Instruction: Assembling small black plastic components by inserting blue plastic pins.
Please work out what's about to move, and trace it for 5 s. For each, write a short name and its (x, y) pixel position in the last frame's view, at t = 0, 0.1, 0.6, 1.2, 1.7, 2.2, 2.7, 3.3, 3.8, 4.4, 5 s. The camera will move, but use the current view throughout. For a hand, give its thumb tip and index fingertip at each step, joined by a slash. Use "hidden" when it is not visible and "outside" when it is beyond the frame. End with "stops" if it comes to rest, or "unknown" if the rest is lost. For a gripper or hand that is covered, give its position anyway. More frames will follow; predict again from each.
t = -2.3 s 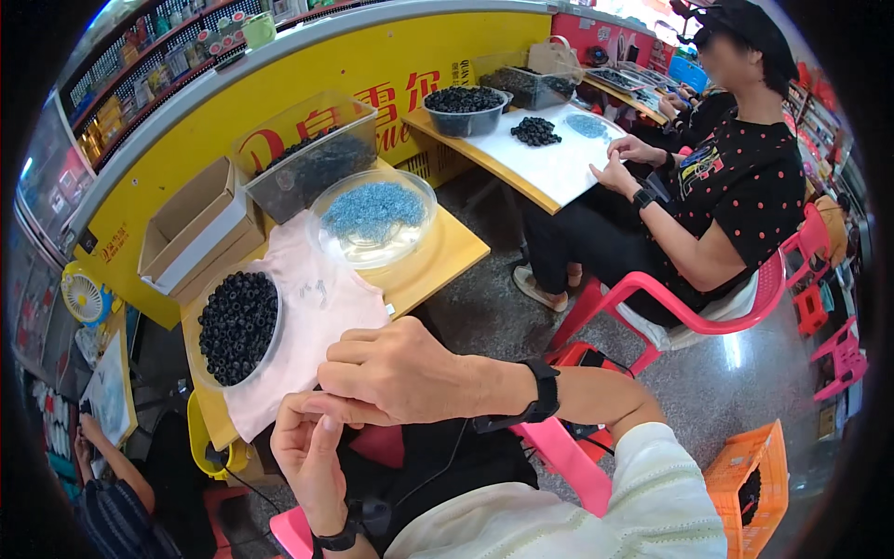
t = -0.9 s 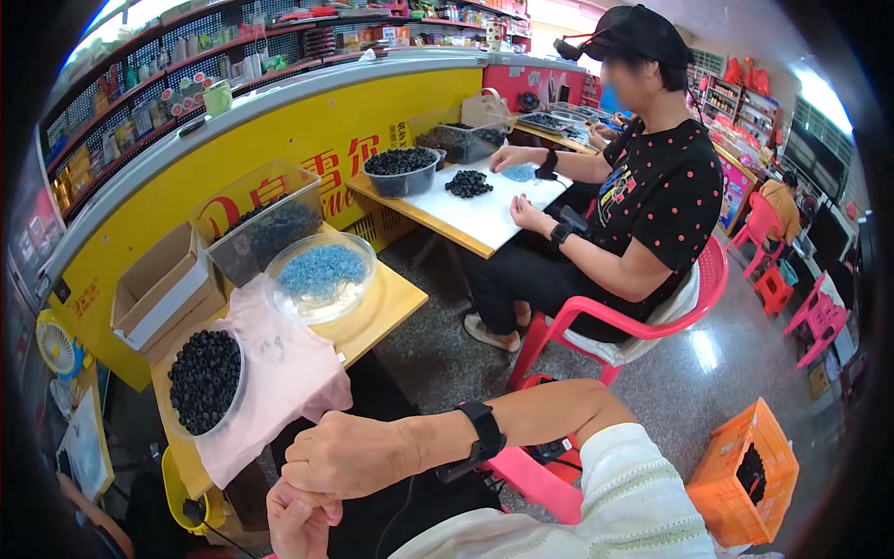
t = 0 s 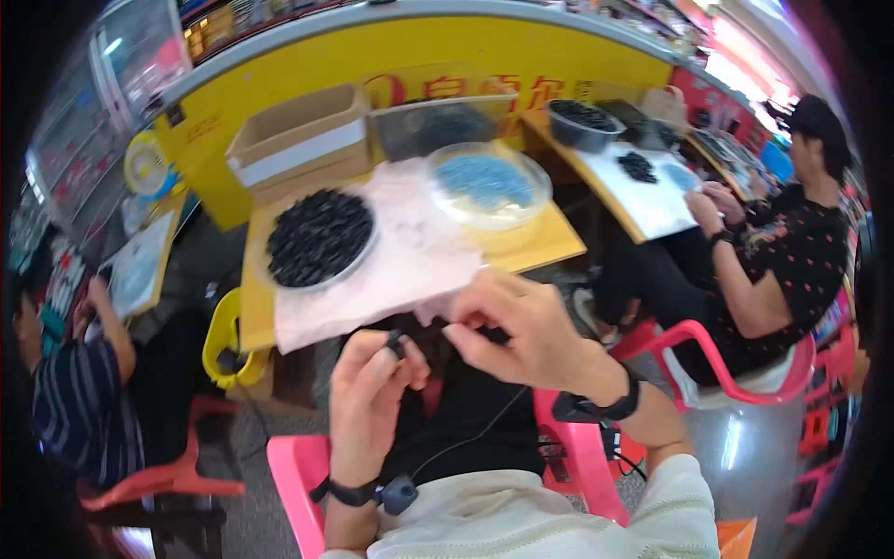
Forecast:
black round cord lock with plunger: (395, 344) (391, 342) (397, 354) (401, 353) (416, 320) (410, 286) (412, 277) (407, 256) (426, 71) hidden hidden
left hand: (384, 356)/(395, 345) (378, 355)/(390, 342) (382, 362)/(395, 353) (392, 361)/(402, 358) (419, 329)/(416, 317) (406, 288)/(408, 283) (409, 275)/(419, 277) (381, 265)/(406, 271) (318, 272)/(326, 270) (339, 254)/(334, 244) (333, 252)/(330, 242)
right hand: (451, 335)/(464, 319) (436, 347)/(439, 317) (410, 367)/(405, 334) (410, 347)/(432, 343) (417, 313)/(436, 312) (415, 292)/(434, 277) (418, 285)/(434, 275) (411, 262)/(424, 251) (422, 80)/(435, 69) (430, 195)/(438, 199) (427, 262)/(419, 254)

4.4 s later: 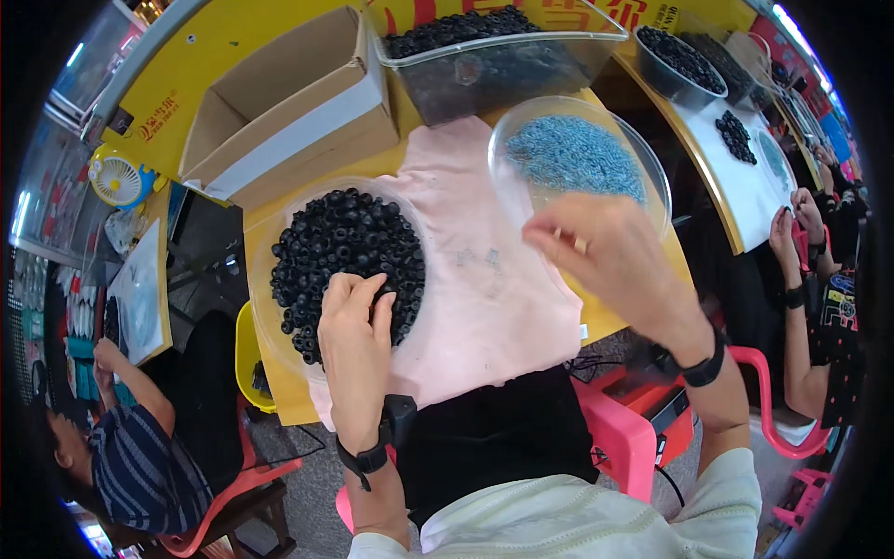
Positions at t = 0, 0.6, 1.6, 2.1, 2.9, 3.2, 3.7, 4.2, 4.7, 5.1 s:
black round plastic housing: hidden (388, 319) (494, 341) (471, 338) (518, 363) (519, 367) (487, 368) (480, 362) (481, 350) (479, 345)
small bluish coil spring: hidden hidden (499, 334) hidden hidden hidden (489, 366) (480, 360) (481, 347) (479, 342)
left hand: (389, 299)/(380, 282) (385, 330)/(377, 308) (493, 354)/(487, 328) (468, 346)/(470, 326) (507, 369)/(518, 350) (510, 373)/(522, 353) (483, 366)/(485, 357) (474, 365)/(477, 350) (469, 356)/(475, 340) (467, 351)/(473, 335)
right hand: (539, 239)/(546, 235) (516, 306)/(506, 295) (515, 336)/(501, 316) (496, 363)/(472, 328) (432, 257)/(439, 245) (430, 252)/(433, 242) (524, 323)/(522, 308) (555, 316)/(552, 304) (534, 327)/(534, 315) (530, 333)/(525, 320)

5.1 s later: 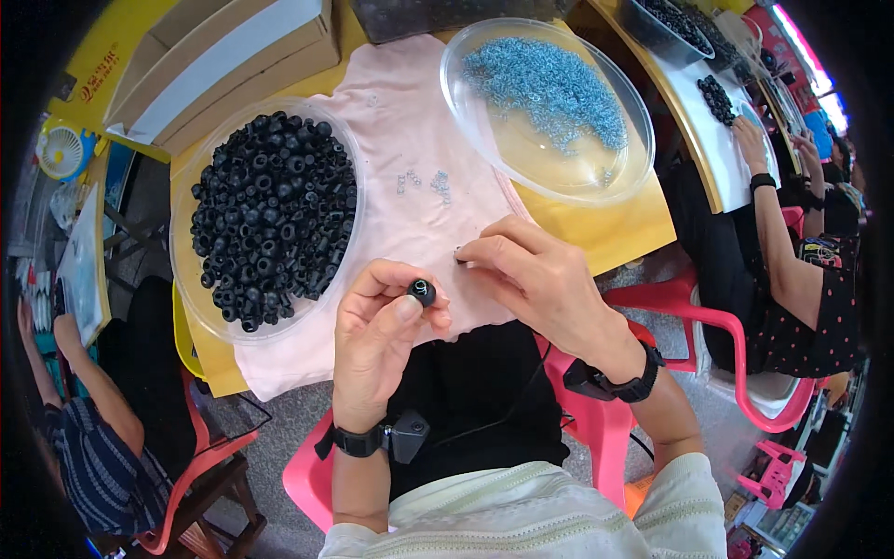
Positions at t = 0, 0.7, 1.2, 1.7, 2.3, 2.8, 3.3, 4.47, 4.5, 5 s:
black round plastic housing: (420, 292) (429, 295) (436, 309) (440, 309) (426, 297) (432, 295) (445, 291) (451, 293) stops
small black plastic plunger: (458, 256) (471, 267) (442, 289) (446, 289) (437, 276) (442, 280) (450, 277) hidden hidden hidden
left hand: (406, 299)/(413, 279) (421, 307)/(419, 283) (429, 324)/(421, 296) (435, 326)/(422, 293) (421, 311)/(409, 289) (427, 311)/(421, 283) (432, 296)/(440, 281) (440, 299)/(451, 285) stops
right hand: (485, 278)/(479, 260) (481, 278)/(475, 259) (462, 293)/(449, 273) (469, 287)/(454, 271) (455, 281)/(456, 275) (459, 288)/(462, 276) (470, 305)/(475, 276) (463, 306)/(483, 294) stops

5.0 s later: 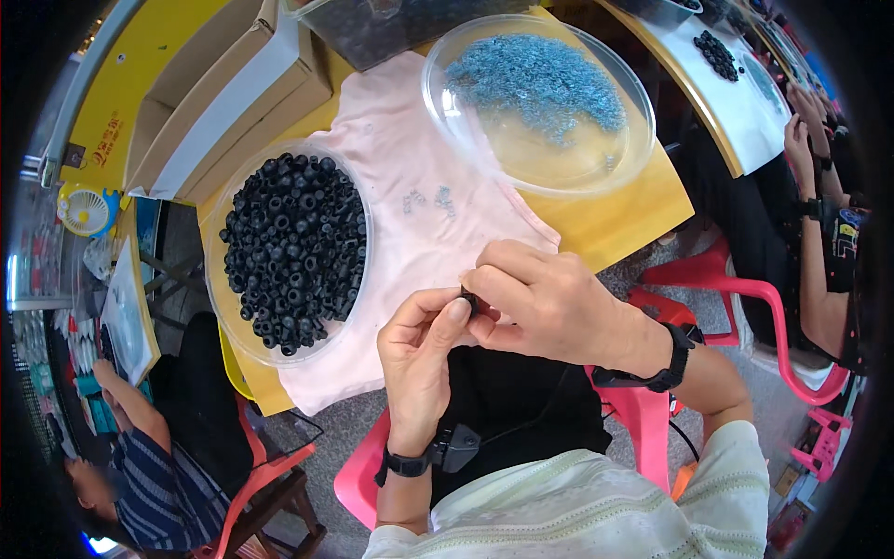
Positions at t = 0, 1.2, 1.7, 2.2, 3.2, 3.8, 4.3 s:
black round plastic housing: (468, 299) (466, 302) (460, 296) (458, 294) (476, 316) (464, 287) (466, 302)
left hand: (457, 306)/(466, 293) (456, 310)/(461, 290) (455, 305)/(456, 281) (452, 301)/(454, 283) (472, 330)/(476, 311) (445, 295)/(457, 273) (450, 307)/(462, 297)
right hand: (480, 310)/(499, 299) (481, 311)/(498, 296) (490, 302)/(494, 285) (484, 301)/(479, 275) (489, 326)/(504, 311) (485, 289)/(472, 265) (472, 321)/(456, 270)

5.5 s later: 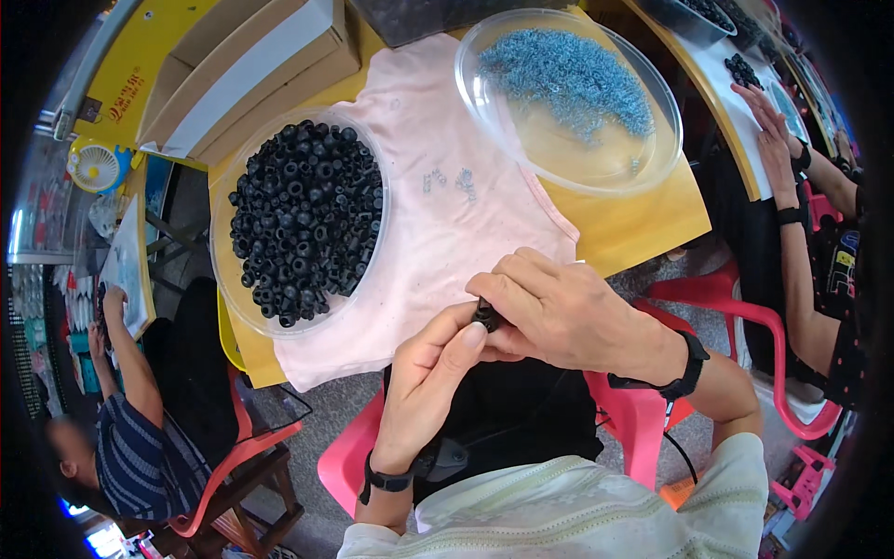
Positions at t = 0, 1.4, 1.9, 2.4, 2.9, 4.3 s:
black round plastic housing: (485, 317) (474, 279) (467, 298) (450, 300) (446, 306) (451, 274)
small black plastic plunger: hidden (477, 263) (474, 289) (447, 243) stops
left hand: (470, 322)/(501, 304) (437, 293)/(467, 271) (453, 306)/(462, 287) (436, 310)/(448, 287) (432, 314)/(442, 289) (446, 292)/(444, 255)
right hand: (494, 326)/(502, 301) (479, 292)/(469, 252) (481, 310)/(475, 278) (464, 254)/(458, 240) (468, 293)/(456, 268) (472, 268)/(453, 262)

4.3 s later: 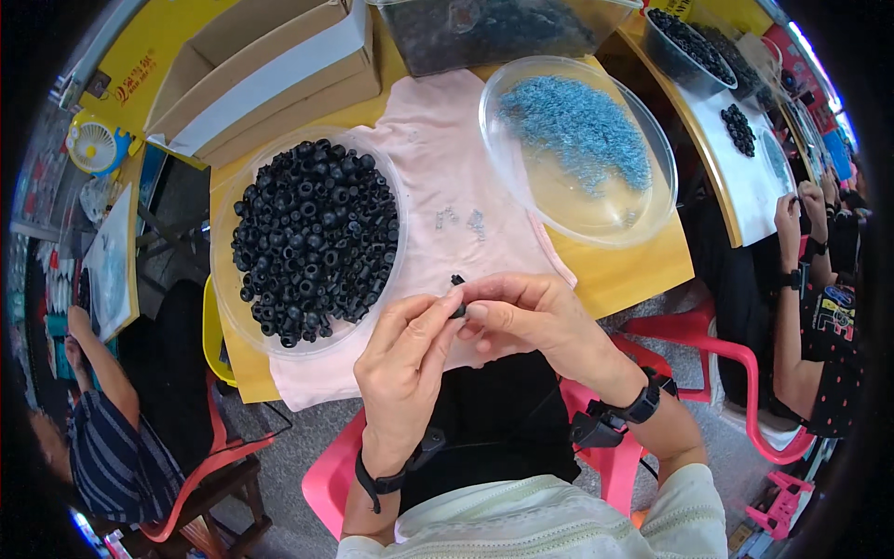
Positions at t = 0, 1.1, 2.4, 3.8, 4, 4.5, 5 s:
black round plastic housing: (458, 309) (454, 314) (464, 380) (423, 359) (440, 353) (473, 365) (471, 379)
small black plastic plunger: (457, 279) (457, 279) (457, 279) (451, 283) (469, 292) (499, 366) (483, 390)
small bluish coil spring: hidden (448, 212) (468, 382) (424, 356) (441, 351) (476, 362) hidden
left hand: (452, 325)/(455, 291) (452, 327)/(445, 302) (460, 397)/(454, 366) (415, 370)/(419, 341) (427, 366)/(434, 337) (468, 381)/(467, 351) (467, 397)/(464, 367)
right hand: (479, 305)/(458, 297) (478, 225)/(473, 217) (488, 387)/(474, 370) (473, 291)/(468, 277) (482, 302)/(474, 290) (515, 363)/(502, 341) (499, 386)/(483, 367)

